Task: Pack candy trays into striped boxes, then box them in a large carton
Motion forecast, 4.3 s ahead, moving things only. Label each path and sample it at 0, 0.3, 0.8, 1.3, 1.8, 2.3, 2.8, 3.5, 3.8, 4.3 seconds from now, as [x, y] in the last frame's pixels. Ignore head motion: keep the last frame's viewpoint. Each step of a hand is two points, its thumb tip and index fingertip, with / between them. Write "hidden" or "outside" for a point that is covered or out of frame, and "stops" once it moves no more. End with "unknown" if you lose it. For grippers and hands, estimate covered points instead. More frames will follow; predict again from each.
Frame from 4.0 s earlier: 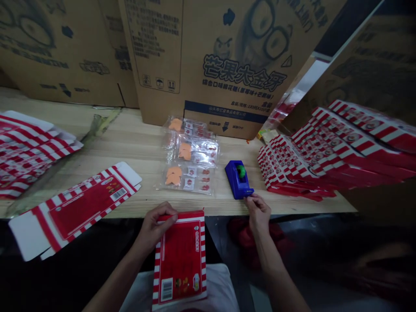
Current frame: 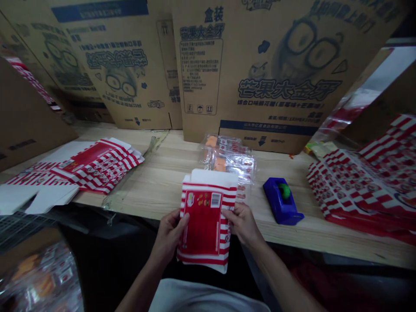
red and white striped box: [205, 224] [210, 223] [209, 252] [208, 258] [208, 258] [211, 259] [209, 259] [212, 262] stops
left hand: [191, 216]/[193, 222] [193, 220]/[195, 218] [195, 222]/[195, 209] [196, 220]/[196, 211] [196, 219]/[199, 217] [198, 219]/[206, 218] [195, 222]/[204, 219] [202, 222]/[202, 226] [205, 226]/[208, 225] [205, 222]/[204, 227]
right hand: [221, 209]/[219, 206] [223, 208]/[221, 204] [228, 219]/[225, 210] [226, 226]/[222, 214] [224, 218]/[226, 220] [221, 219]/[220, 218] [224, 228]/[215, 220] [224, 224]/[227, 223] [229, 221]/[232, 226] [228, 222]/[230, 225]

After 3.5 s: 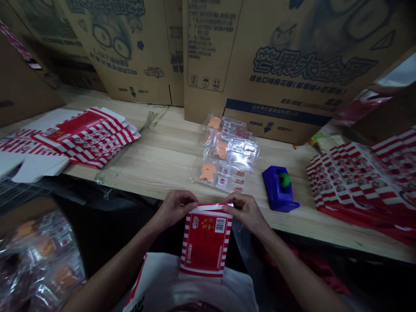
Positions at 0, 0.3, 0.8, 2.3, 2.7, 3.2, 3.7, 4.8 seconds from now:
red and white striped box: [206, 241] [208, 240] [209, 240] [206, 222] [195, 232] [188, 245] [176, 241] [154, 194]
left hand: [199, 204]/[199, 207] [202, 208]/[204, 207] [202, 204]/[201, 208] [206, 190]/[206, 185] [221, 198]/[220, 197] [221, 212]/[220, 210] [193, 211]/[197, 210] [150, 211]/[168, 179]
right hand: [221, 207]/[224, 207] [227, 205]/[228, 209] [225, 205]/[227, 209] [301, 209]/[297, 213] [294, 214]/[292, 219] [219, 218]/[227, 223] unknown

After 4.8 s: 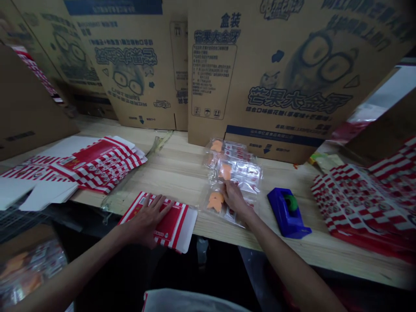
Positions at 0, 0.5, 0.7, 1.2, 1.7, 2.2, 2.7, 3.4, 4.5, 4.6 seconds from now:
red and white striped box: [160, 221] [167, 216] [173, 214] [180, 219] [192, 214] [218, 276] [216, 281] [214, 284] [219, 283] [219, 286]
clear wrapped candy tray: [229, 207] [233, 214] [232, 217] [226, 215] hidden hidden hidden hidden hidden hidden
left hand: [155, 240]/[173, 204] [175, 235]/[181, 199] [182, 233]/[187, 197] [189, 243]/[194, 201] [210, 231]/[199, 195] [208, 249]/[204, 221] [208, 233]/[200, 231] [206, 233]/[205, 235] [214, 236]/[212, 233] [214, 235]/[213, 233]
right hand: [223, 189]/[221, 190] [230, 186]/[225, 187] [222, 193]/[215, 191] [241, 199]/[242, 191] [228, 225]/[236, 222] [238, 244]/[239, 227] [234, 238]/[236, 233] [228, 235]/[228, 235] [234, 236]/[238, 241] [235, 236]/[238, 241]

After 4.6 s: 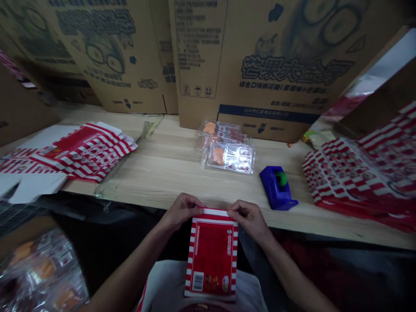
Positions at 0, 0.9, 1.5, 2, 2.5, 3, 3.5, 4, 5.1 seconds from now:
red and white striped box: [213, 255] [215, 254] [214, 250] [215, 245] [216, 240] [221, 261] [224, 261] [189, 224] [155, 144]
left hand: [207, 212]/[206, 211] [218, 213]/[216, 218] [215, 214]/[212, 218] unknown
right hand: [227, 212]/[231, 216] [229, 212]/[235, 219] [292, 197]/[292, 197] [299, 201]/[295, 207] [295, 211]/[292, 218] [230, 224]/[238, 226] [235, 225]/[230, 224] [227, 185]/[226, 188] [220, 154]/[220, 156]

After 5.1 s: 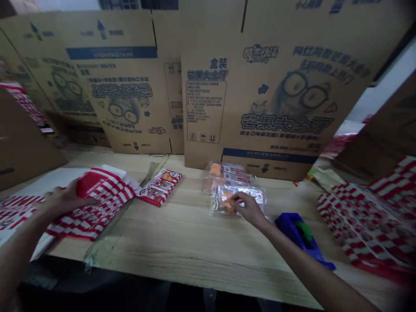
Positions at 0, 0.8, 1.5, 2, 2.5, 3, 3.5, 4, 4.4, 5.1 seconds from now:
red and white striped box: hidden [177, 251] [182, 254] [205, 253] outside outside outside outside outside outside
clear wrapped candy tray: [239, 201] [238, 232] [231, 235] hidden hidden hidden hidden hidden hidden hidden
right hand: [230, 201]/[231, 203] [221, 207]/[214, 205] [244, 217]/[244, 211] [238, 256]/[251, 255] [250, 288]/[247, 268] [251, 285]/[252, 274] [252, 295]/[246, 292] [253, 290]/[256, 303] [253, 292]/[261, 304] [298, 290]/[294, 276]

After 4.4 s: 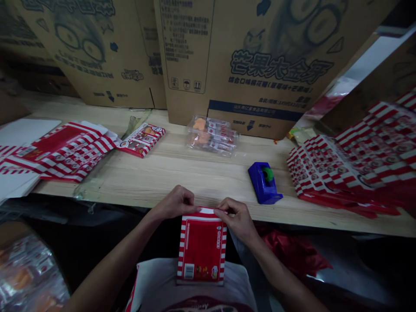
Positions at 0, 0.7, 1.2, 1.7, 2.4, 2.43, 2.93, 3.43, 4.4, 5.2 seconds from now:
red and white striped box: [202, 247] [206, 245] [208, 245] [210, 246] [209, 252] [209, 252] [215, 252] [132, 140] [135, 130] [135, 130]
red and white striped box: [52, 142] [52, 142] [52, 142] [52, 142] [52, 142] [52, 142] [52, 142] [52, 142] hidden [149, 185]
clear wrapped candy tray: [214, 132] [214, 132] [214, 132] [214, 132] [214, 132] [214, 132] [214, 132] [214, 132] [214, 132] [212, 144]
left hand: [200, 209]/[190, 214] [202, 211]/[199, 208] [205, 211]/[204, 208] [209, 211]/[208, 211] [211, 214]/[210, 214] [212, 214]/[210, 214] [206, 234]/[202, 229] [114, 145]/[118, 140] unknown
right hand: [216, 209]/[220, 216] [250, 208]/[250, 200] [280, 191]/[277, 194] [279, 205]/[277, 209] [214, 220]/[217, 209] [214, 221]/[216, 208] [219, 225]/[220, 221] [219, 190]/[216, 195] [201, 147]/[204, 149] [199, 128]/[197, 131]

